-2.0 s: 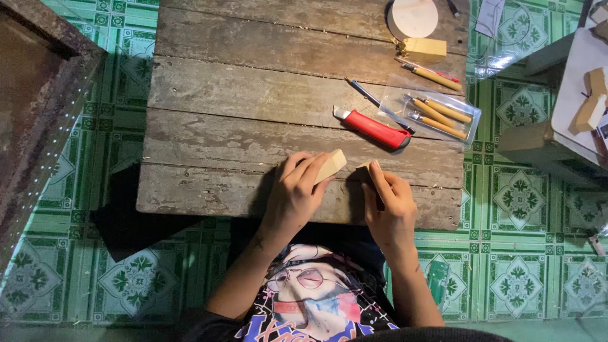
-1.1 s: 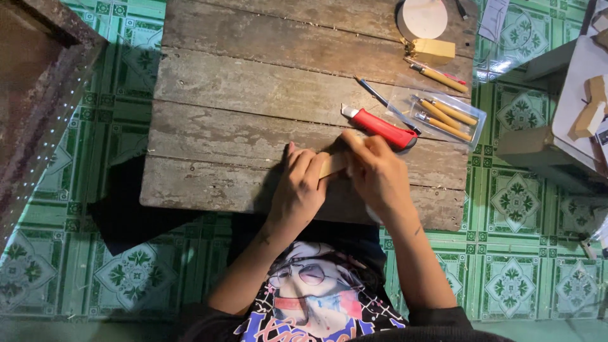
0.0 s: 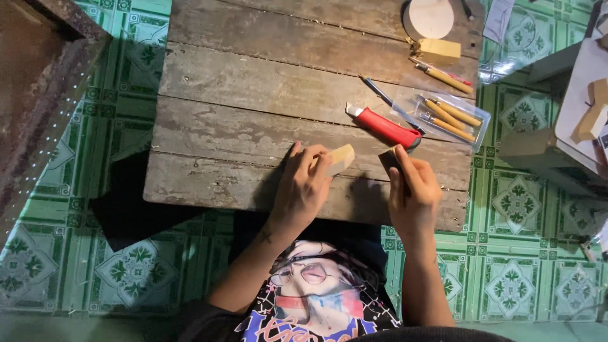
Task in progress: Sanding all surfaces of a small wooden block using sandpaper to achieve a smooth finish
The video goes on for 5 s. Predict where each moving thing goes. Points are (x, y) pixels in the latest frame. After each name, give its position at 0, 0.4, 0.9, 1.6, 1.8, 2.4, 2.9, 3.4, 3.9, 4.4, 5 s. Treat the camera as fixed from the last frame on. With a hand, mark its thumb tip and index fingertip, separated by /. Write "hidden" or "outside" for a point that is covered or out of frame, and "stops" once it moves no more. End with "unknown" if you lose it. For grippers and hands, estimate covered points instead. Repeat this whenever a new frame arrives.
sandpaper-wrapped sanding block: (393, 166) (396, 174) (380, 163) (350, 146) (348, 157) (349, 137) (348, 159) (349, 143) (349, 134) (437, 98) (404, 180)
left hand: (333, 175)/(330, 161) (336, 176)/(344, 152) (339, 170)/(338, 137) stops
right hand: (396, 168)/(398, 147) (391, 181)/(397, 160) (380, 171)/(392, 143) (347, 149)/(360, 121) (348, 165)/(359, 135) (347, 142)/(361, 114) (347, 167)/(360, 138) (342, 151)/(357, 115) (342, 143)/(357, 108) (434, 100)/(463, 67) (403, 186)/(415, 160)

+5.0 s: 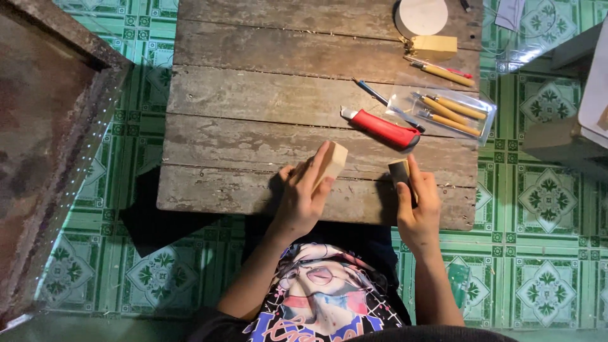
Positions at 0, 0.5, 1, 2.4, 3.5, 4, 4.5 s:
small light wooden block: (330, 167) (333, 166) (329, 165) (311, 158) (316, 147) (320, 157) (320, 148)
sandpaper-wrapped sanding block: (402, 179) (396, 177) (391, 176) (391, 178) (395, 182) (386, 179) (376, 172)
left hand: (329, 178)/(326, 143) (326, 178)/(332, 143) (326, 177)/(323, 137) (273, 134)/(274, 139) (326, 159)/(314, 123) (325, 166)/(325, 133) (323, 159)/(318, 131)
right hand: (402, 184)/(411, 158) (396, 182)/(405, 157) (391, 181)/(401, 155) (390, 185)/(398, 157) (395, 187)/(403, 162) (385, 184)/(391, 160) (376, 176)/(378, 153)

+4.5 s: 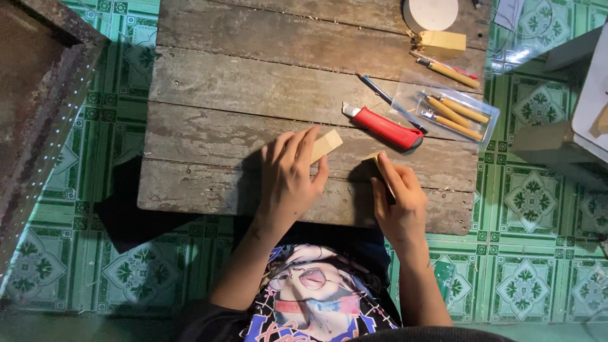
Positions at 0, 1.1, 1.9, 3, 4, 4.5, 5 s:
sandpaper-wrapped sanding block: (376, 174) (346, 147) (341, 149) (388, 159) (368, 156) (346, 149) (348, 158)
left hand: (322, 159)/(319, 129) (326, 155)/(320, 134) (319, 158)/(323, 138) (324, 164)/(341, 146) (330, 157)/(328, 129) (319, 153)/(327, 131) (321, 154)/(326, 134)
right hand: (376, 178)/(380, 155) (348, 153)/(353, 123) (340, 155)/(344, 126) (384, 166)/(397, 138) (366, 162)/(375, 134) (340, 159)/(346, 128) (341, 168)/(349, 138)

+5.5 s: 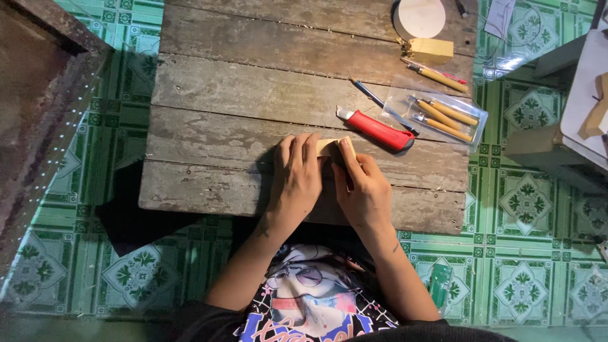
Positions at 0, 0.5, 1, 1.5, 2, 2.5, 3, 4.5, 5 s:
sandpaper-wrapped sanding block: (343, 157) (343, 157) (337, 148) (330, 142) (332, 146) (338, 147) (342, 157) (342, 155) (347, 188)
right hand: (335, 165)/(341, 140) (336, 165)/(341, 141) (334, 158)/(340, 130) (327, 151)/(335, 123) (331, 155)/(335, 128) (335, 156)/(342, 131) (339, 170)/(347, 144) (340, 167)/(345, 141) (349, 197)/(347, 171)

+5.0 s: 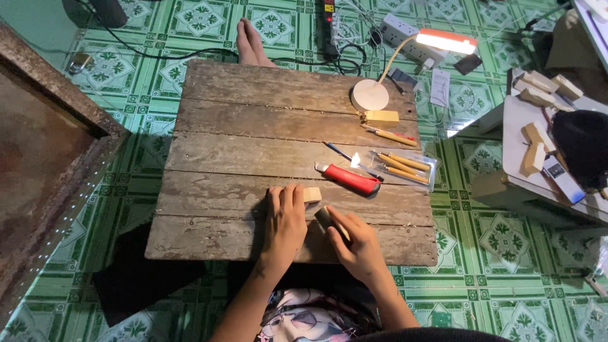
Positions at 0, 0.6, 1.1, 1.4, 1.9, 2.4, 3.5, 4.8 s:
small light wooden block: (306, 196) (291, 188) (287, 188) (289, 168) (304, 172) (304, 175) (297, 188) (298, 189)
sandpaper-wrapped sanding block: (329, 221) (344, 222) (344, 224) (343, 222) (342, 220) (342, 221) (313, 182) (316, 194)
left hand: (299, 204)/(303, 188) (297, 199)/(289, 174) (292, 199)/(281, 183) (297, 179)/(286, 161) (314, 186)/(300, 160) (317, 188)/(302, 162) (301, 197)/(294, 183) (299, 196)/(293, 185)
right hand: (332, 230)/(327, 207) (344, 227)/(342, 207) (344, 228)/(342, 209) (344, 227)/(341, 208) (341, 227)/(339, 206) (341, 225)/(337, 208) (316, 189)/(321, 170) (317, 202)/(320, 180)

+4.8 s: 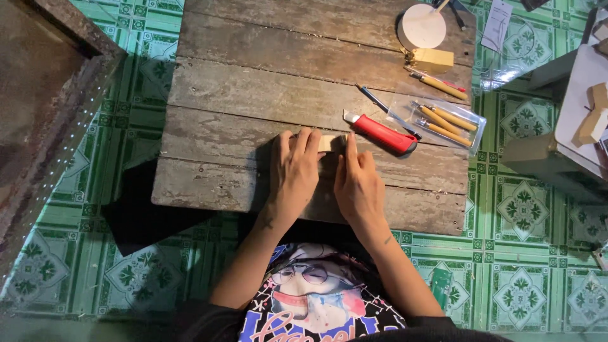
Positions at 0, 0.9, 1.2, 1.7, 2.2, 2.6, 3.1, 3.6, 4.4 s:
small light wooden block: (323, 143) (318, 146) (310, 143) stops
sandpaper-wrapped sanding block: (342, 150) (366, 158) (362, 172) (361, 176) (356, 173) (354, 176) (353, 179) (347, 182) (359, 199)
left hand: (324, 152)/(318, 139) (327, 158)/(323, 130) (373, 181)/(361, 127) (361, 149)/(367, 137) (330, 138)/(333, 136) (348, 171)/(347, 147) (353, 188)/(354, 146) (349, 193)/(340, 164) (364, 213)/(356, 182)
right hand: (342, 159)/(349, 135) (381, 155)/(369, 132) (372, 166)/(357, 154) (373, 173)/(354, 154) (368, 169)/(351, 146) (361, 184)/(355, 154) (371, 183)/(351, 157) (379, 202)/(353, 167) (360, 216)/(358, 201)

